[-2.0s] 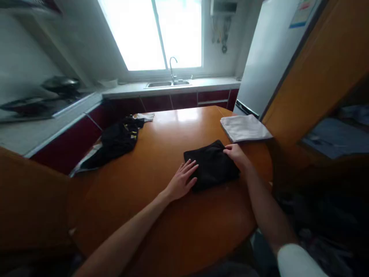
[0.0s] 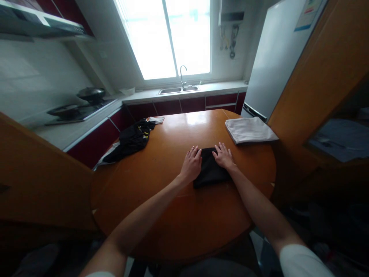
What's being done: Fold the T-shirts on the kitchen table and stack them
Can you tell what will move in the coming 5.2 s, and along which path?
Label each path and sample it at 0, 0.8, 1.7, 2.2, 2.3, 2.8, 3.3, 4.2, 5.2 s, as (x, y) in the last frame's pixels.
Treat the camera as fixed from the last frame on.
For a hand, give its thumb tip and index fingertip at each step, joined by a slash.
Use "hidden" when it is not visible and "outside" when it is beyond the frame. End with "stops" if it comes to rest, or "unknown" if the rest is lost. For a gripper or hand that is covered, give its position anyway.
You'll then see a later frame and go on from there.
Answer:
plain black folded T-shirt: (210, 167) (210, 167) (210, 167) (210, 167) (210, 167) (213, 163) (210, 165) (254, 136) (250, 116)
left hand: (201, 158)/(202, 150) (208, 166)/(206, 156) (207, 160)/(205, 150) (212, 168)/(212, 157) (213, 167)/(214, 157) (211, 165)/(213, 156) (178, 155)/(181, 155) (179, 156)/(181, 157) (180, 156)/(181, 159)
right hand: (213, 152)/(216, 145) (213, 152)/(216, 145) (213, 152)/(215, 145) (215, 149)/(219, 140) (228, 144)/(230, 139) (224, 154)/(226, 156) (221, 155)/(225, 157) (253, 118)/(251, 115) (256, 102)/(255, 105)

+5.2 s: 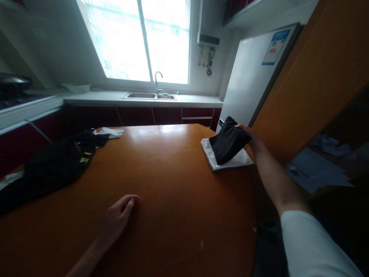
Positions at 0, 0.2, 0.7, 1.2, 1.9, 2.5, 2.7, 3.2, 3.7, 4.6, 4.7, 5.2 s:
plain black folded T-shirt: (229, 142) (228, 137) (228, 148) (227, 150) (226, 154) stops
left hand: (136, 199)/(138, 201) (136, 199)/(139, 200) (136, 199)/(139, 201) (136, 199)/(139, 200) (136, 199)/(140, 202) (137, 203)/(143, 193) (140, 205)/(144, 188) (149, 210)/(150, 195) (148, 212)/(150, 196) (149, 211)/(150, 196) (149, 211)/(150, 196) (88, 181)/(96, 174)
right hand: (235, 126)/(233, 129) (234, 122)/(232, 123) (238, 139)/(236, 137) (237, 140)/(238, 138) (214, 147)/(218, 142) (171, 179)/(174, 169) (163, 191)/(167, 179) (161, 201)/(165, 187) stops

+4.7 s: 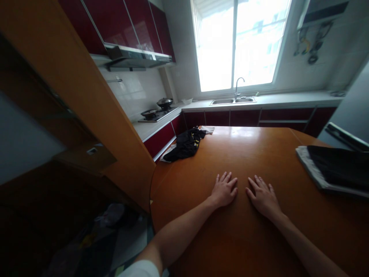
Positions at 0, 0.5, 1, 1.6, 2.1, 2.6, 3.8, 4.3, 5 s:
black T-shirt with LIFE print: (185, 145) (185, 145) (187, 142) (192, 137) (216, 157) (221, 159) (236, 160) (236, 160) (224, 163)
crumpled white T-shirt: (208, 130) (208, 130) (208, 130) (208, 130) (208, 130) (208, 130) (184, 145) (185, 142) (177, 160)
left hand: (238, 189)/(238, 179) (205, 153)/(208, 150) (182, 150)/(178, 144) (203, 138)/(203, 135) (219, 164)/(223, 161) (186, 159)/(187, 156) (191, 144)/(191, 139) (198, 138)/(198, 137) (204, 166)/(206, 161)
right hand: (248, 188)/(249, 179) (247, 188)/(249, 178) (247, 187)/(248, 178) (247, 186)/(249, 178) (259, 179)/(256, 173) (254, 183)/(250, 183) (264, 181)/(265, 178) (265, 181)/(265, 178) (257, 170)/(256, 166)

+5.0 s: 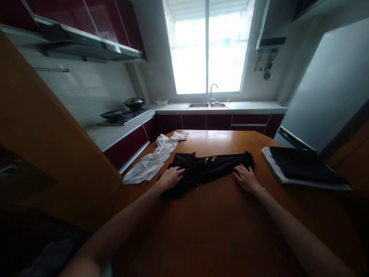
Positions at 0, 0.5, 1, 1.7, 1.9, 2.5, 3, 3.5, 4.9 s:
black T-shirt with LIFE print: (203, 170) (197, 187) (195, 186) (171, 166) (169, 171) (193, 172) (206, 194) (211, 190) (215, 142)
left hand: (183, 176)/(185, 170) (185, 180)/(185, 174) (196, 183)/(195, 173) (151, 147)/(146, 143) (150, 175)/(146, 164) (147, 173)/(151, 167) (184, 228)/(191, 203) (172, 209)/(177, 208) (183, 143)/(186, 144)
right hand: (234, 173)/(233, 169) (221, 175)/(216, 174) (233, 197)/(228, 196) (197, 220)/(193, 220) (164, 216)/(170, 207) (241, 169)/(235, 168) (253, 202)/(245, 190) (268, 204)/(255, 197) (257, 142)/(249, 140)

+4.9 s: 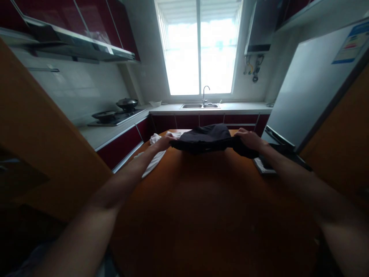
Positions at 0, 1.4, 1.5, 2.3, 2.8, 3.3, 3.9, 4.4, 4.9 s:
black T-shirt with LIFE print: (204, 139) (207, 161) (207, 162) (205, 176) (206, 178) (207, 182) (207, 191) (205, 193) (206, 193)
left hand: (175, 141)/(178, 142) (198, 191)/(197, 195) (198, 195)/(197, 198) (172, 185)/(165, 175) (181, 186)/(184, 177) (196, 215)/(201, 195) (183, 171)/(183, 164) (184, 146)/(181, 146) unknown
right hand: (241, 138)/(234, 137) (224, 184)/(221, 187) (224, 184)/(221, 186) (244, 189)/(249, 182) (240, 186)/(239, 176) (219, 225)/(215, 198) (233, 176)/(232, 171) unknown

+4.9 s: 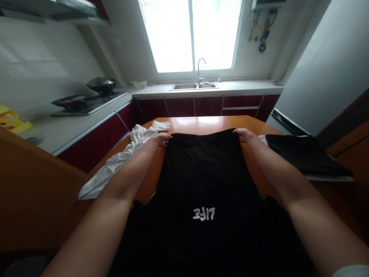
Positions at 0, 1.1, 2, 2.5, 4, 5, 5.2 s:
black T-shirt with LIFE print: (204, 205) (206, 194) stops
right hand: (230, 132)/(232, 132) (220, 135)/(223, 131) (220, 154)/(218, 145) (227, 201)/(226, 183) (222, 209)/(215, 196) (226, 210)/(217, 197) (228, 206)/(220, 194)

